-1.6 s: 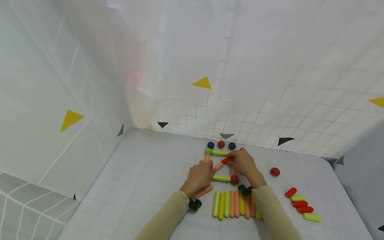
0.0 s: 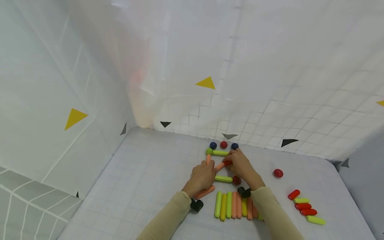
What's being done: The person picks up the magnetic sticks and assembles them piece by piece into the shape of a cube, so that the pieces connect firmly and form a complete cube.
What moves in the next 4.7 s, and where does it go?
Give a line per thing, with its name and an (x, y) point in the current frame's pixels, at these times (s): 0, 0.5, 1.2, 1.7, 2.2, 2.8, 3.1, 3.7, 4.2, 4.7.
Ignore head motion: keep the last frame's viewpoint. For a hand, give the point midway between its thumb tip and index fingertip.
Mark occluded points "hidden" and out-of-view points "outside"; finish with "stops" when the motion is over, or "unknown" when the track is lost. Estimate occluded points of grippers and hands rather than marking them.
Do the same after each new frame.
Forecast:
short red magnetic stick: (228, 163) (233, 154) (228, 160) stops
long pink magnetic stick: (206, 191) (206, 191) (206, 191) (206, 191) (206, 191) (206, 191) (206, 191) (206, 191) (202, 195) (214, 180)
left hand: (219, 170) (219, 171) (219, 171) (219, 171) (218, 170) (219, 170) (220, 170) (213, 176) stops
right hand: (230, 165) (233, 155) (233, 161) (233, 162) (233, 160) (230, 163) (231, 162) (243, 183) (209, 196) (219, 186)

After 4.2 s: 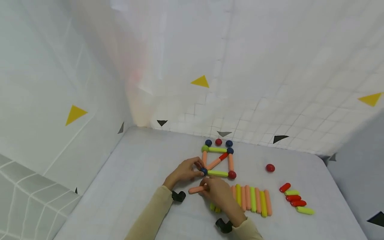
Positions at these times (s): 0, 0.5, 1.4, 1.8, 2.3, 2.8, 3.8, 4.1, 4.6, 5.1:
long pink magnetic stick: (198, 189) (209, 175) (205, 162) stops
red magnetic ball: (270, 168) (270, 168) (270, 168) (270, 168) (269, 168) (268, 168) (208, 154) stops
left hand: (208, 171) (207, 171) (207, 171) (207, 170) (210, 164) (211, 159) (212, 162) (211, 163) (211, 159) (215, 156)
right hand: (204, 191) (214, 181) (209, 163) (208, 164) (262, 156) (269, 167) (212, 153) (218, 152) (216, 184) (215, 190)

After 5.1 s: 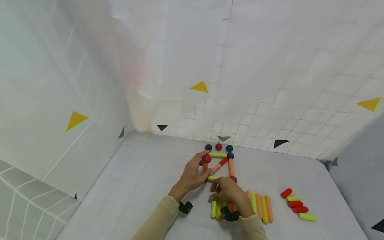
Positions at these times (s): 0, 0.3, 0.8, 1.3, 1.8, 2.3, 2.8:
long lime green magnetic stick: (214, 207) (218, 192) (226, 161) (220, 159) stops
right hand: (215, 195) (223, 181) (240, 157) (235, 157) (239, 155) (239, 145) (235, 146)

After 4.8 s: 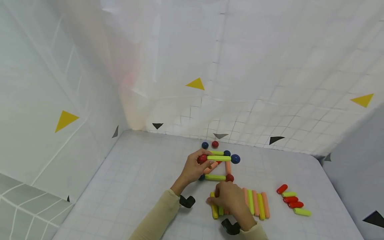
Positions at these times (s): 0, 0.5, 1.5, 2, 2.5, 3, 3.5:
long yellow magnetic stick: (214, 205) (225, 179) (232, 170) stops
short red magnetic stick: (282, 189) (282, 189) (282, 189) (282, 189) (279, 187) (270, 174) (245, 176)
left hand: (217, 159) (217, 159) (215, 157) (210, 156) stops
right hand: (216, 200) (229, 174) (241, 169) (293, 189) (286, 190) (276, 178) (249, 177)

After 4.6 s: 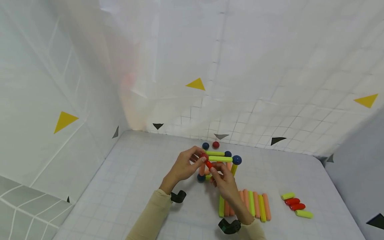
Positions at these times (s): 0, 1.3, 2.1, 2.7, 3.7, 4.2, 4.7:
long lime green magnetic stick: (221, 205) (219, 204) (220, 176) (221, 176) stops
right hand: (215, 166) (221, 202) (221, 176) (221, 175) (231, 182) (232, 182) (226, 178)

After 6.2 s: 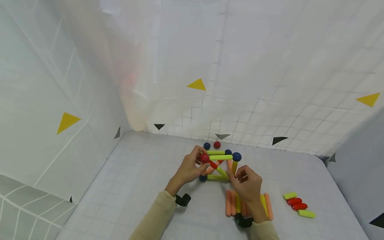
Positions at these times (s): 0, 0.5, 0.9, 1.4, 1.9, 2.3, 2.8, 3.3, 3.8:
short red magnetic stick: (221, 161) (221, 161) (221, 161) (221, 164) (222, 164) (219, 164) (220, 167) (220, 170) (219, 172)
long pink magnetic stick: (210, 170) (210, 170) (210, 170) (211, 170) (212, 172) (210, 171) (204, 162) (211, 165) (210, 166)
long pink magnetic stick: hidden hidden hidden hidden (204, 168) (202, 168) (197, 154) (198, 146) (198, 146)
red magnetic ball: (205, 158) (205, 158) (205, 158) (205, 159) (205, 158) (203, 157) (199, 144) (201, 136) (201, 136)
long lime green magnetic stick: (221, 157) (221, 157) (221, 157) (222, 159) (222, 160) (220, 159) (211, 153) (204, 148) (202, 148)
blue magnetic ball: (236, 157) (236, 157) (236, 157) (238, 161) (239, 162) (237, 163) (224, 163) (208, 161) (203, 162)
long yellow magnetic stick: (234, 168) (234, 169) (234, 169) (235, 172) (235, 173) (234, 173) (221, 173) (204, 172) (200, 171)
short red magnetic stick: (213, 165) (213, 165) (213, 165) (213, 165) (213, 166) (211, 165) (203, 154) (200, 148) (199, 148)
long lime green magnetic stick: (223, 173) (224, 173) (224, 172) (224, 174) (224, 174) (222, 173) (211, 169) (201, 165) (199, 164)
left hand: (212, 159) (212, 159) (212, 160) (212, 160) (209, 169) (207, 176) (200, 163) (197, 157) (198, 145)
right hand: (235, 173) (234, 170) (231, 174) (232, 177) (232, 178) (230, 177) (220, 180) (208, 179) (203, 179)

